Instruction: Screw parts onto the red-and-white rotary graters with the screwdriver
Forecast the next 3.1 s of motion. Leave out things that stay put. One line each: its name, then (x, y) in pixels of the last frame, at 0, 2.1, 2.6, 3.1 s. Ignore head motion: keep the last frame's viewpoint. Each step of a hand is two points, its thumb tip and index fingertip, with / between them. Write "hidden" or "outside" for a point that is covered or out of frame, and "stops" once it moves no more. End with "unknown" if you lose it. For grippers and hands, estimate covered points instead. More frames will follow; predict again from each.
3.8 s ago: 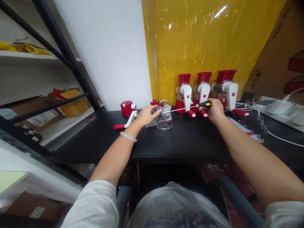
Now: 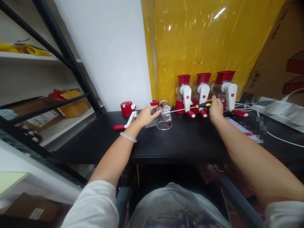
left hand: (160, 111)/(159, 107) (160, 111)/(154, 109) (160, 111)/(155, 115) (160, 111)/(159, 115)

